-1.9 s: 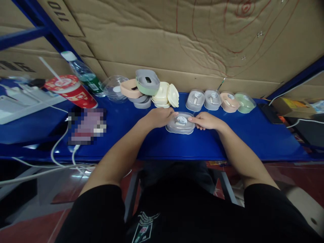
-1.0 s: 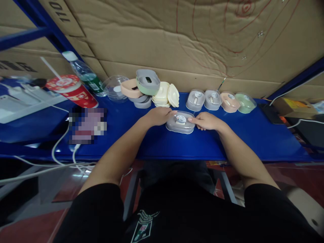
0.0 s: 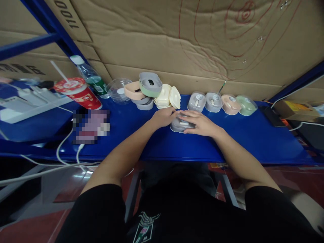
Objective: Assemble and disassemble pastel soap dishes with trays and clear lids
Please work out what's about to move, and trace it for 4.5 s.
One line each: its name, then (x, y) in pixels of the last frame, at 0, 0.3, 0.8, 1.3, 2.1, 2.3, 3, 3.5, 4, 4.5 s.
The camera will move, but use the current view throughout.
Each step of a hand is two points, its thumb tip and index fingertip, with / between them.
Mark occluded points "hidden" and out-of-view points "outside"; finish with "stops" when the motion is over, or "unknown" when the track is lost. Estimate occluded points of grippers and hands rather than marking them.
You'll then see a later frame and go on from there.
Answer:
gray soap dish with clear lid: (182, 123) (182, 124) (210, 123) (234, 122) stops
cream soap dish base: (175, 97) (175, 97) (175, 97) (175, 97) (185, 108) (183, 112) (179, 121) (180, 121) (179, 121) (181, 123)
gray slotted soap tray: (150, 82) (150, 82) (150, 82) (150, 82) (150, 82) (150, 82) (151, 81) (150, 80) (150, 72) (172, 76)
left hand: (179, 112)/(176, 117) (180, 113)/(175, 118) (177, 109)/(173, 113) (175, 112)/(175, 103) (176, 110)/(180, 102) (175, 115)/(179, 111) (158, 96)/(157, 86) (153, 96)/(152, 89) (153, 94)/(151, 90) (168, 97)/(162, 90)
right hand: (183, 133)/(177, 117) (186, 135)/(178, 119) (198, 122)/(201, 113) (195, 102)/(196, 110) (193, 114)/(192, 115) (191, 116)/(192, 120) (186, 124)/(186, 121) (186, 125)/(185, 121) (186, 126)/(185, 120) (192, 112)/(192, 104)

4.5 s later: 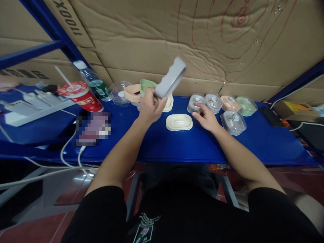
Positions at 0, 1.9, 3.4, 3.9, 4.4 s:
gray slotted soap tray: (171, 78) (179, 121) stops
clear lid with sticker: (120, 92) hidden (181, 110) (180, 119) (181, 119)
right hand: (191, 113)/(191, 106) (186, 120)/(196, 127) (194, 106)/(196, 123) (187, 115)/(196, 129) (188, 114)/(195, 127)

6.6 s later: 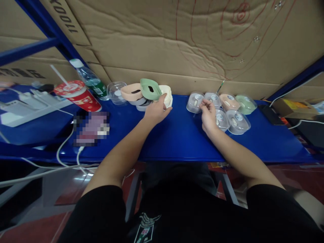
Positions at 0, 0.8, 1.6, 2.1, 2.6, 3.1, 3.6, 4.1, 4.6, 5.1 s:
cream soap dish base: (166, 95) (162, 95) (165, 97) (183, 106) (179, 122) stops
green slotted soap tray: (150, 89) (143, 85) (146, 89) (146, 89) (146, 89) (145, 90) (169, 86) (187, 101) (181, 116) (178, 121)
left hand: (169, 108)/(166, 95) (146, 93)/(145, 90) (162, 104)/(162, 101) (171, 105)/(168, 106) (161, 105)/(157, 97) (149, 104)/(146, 96) (156, 100)/(153, 92) (174, 115)/(170, 109) (171, 110)/(171, 110) (150, 92)/(150, 91)
right hand: (200, 103)/(202, 100) (211, 96)/(210, 100) (199, 102)/(200, 104) (192, 107)/(194, 101) (185, 120)/(186, 116) (185, 121)/(185, 117) (187, 113)/(190, 104) (193, 109)/(200, 93) (189, 111)/(196, 119) (185, 115)/(195, 123)

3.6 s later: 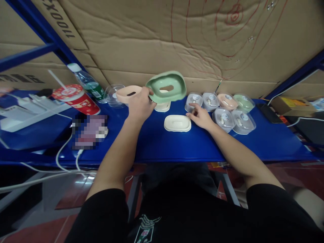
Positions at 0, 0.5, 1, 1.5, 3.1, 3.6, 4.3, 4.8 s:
green slotted soap tray: (167, 87) (184, 102) (179, 116) (177, 122) stops
clear lid with sticker: (114, 95) (114, 95) (114, 95) (114, 95) (119, 99) (119, 99) (115, 86) (115, 90)
left hand: (154, 101)/(151, 94) (172, 116)/(168, 110) (169, 111)/(170, 111) (148, 94)/(148, 92) (124, 100)/(119, 100) (120, 101)/(117, 100) (121, 95)/(117, 96) (119, 94)/(114, 94)
right hand: (186, 114)/(188, 105) (191, 109)/(197, 93) (187, 112)/(194, 119) (183, 116)/(193, 124) stops

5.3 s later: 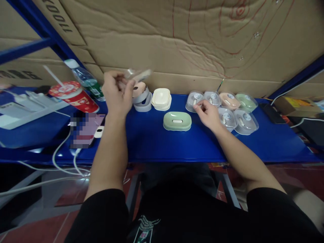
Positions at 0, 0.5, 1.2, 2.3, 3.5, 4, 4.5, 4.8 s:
cream soap dish base: (177, 124) (177, 124) (177, 125) (193, 126) hidden hidden hidden hidden
green slotted soap tray: (177, 121) (177, 121) (177, 121) (194, 122) (222, 120) stops
clear lid with sticker: (135, 76) (179, 110) (177, 118) (194, 119) (222, 117) stops
cream soap dish base: (161, 97) (161, 97) (161, 97) (161, 97) (162, 97) (162, 97) (180, 108) (174, 118)
left hand: (131, 77)/(123, 72) (169, 101)/(170, 101) (167, 111)/(164, 117) (182, 124)/(183, 120) (163, 105)/(162, 99) (160, 107)/(161, 105) (170, 104)/(167, 98) (156, 94)/(150, 90)
right hand: (193, 105)/(195, 108) (190, 106)/(194, 117) (183, 116)/(193, 126) (197, 109)/(196, 108) (193, 102)/(196, 111) (202, 96)/(202, 106) (186, 110)/(188, 108) (182, 117)/(185, 110)

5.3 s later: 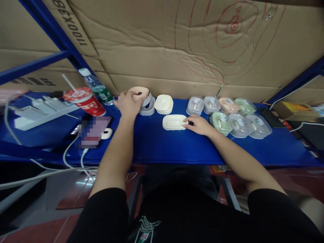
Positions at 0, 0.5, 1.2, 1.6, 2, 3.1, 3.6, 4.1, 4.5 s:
pink slotted soap tray: (138, 94) (173, 112) (174, 121) (173, 118) (174, 120) (175, 123) stops
clear lid with sticker: (126, 103) (126, 103) (126, 103) (126, 103) (126, 103) (126, 103) (127, 102) (131, 84) (175, 109)
left hand: (143, 97)/(137, 94) (166, 120)/(163, 114) (167, 131)/(174, 117) (166, 129)/(171, 115) (166, 130)/(171, 116) (158, 111)/(158, 102) (133, 108)/(126, 107) (151, 95)/(146, 91) (169, 103)/(168, 97)
right hand: (184, 126)/(183, 123) (184, 119)/(184, 111) (182, 125)/(182, 115) (181, 126)/(182, 113) (182, 128)/(182, 114) (182, 132)/(181, 115) (182, 132)/(181, 115) (182, 128)/(182, 113) (185, 119)/(191, 100)

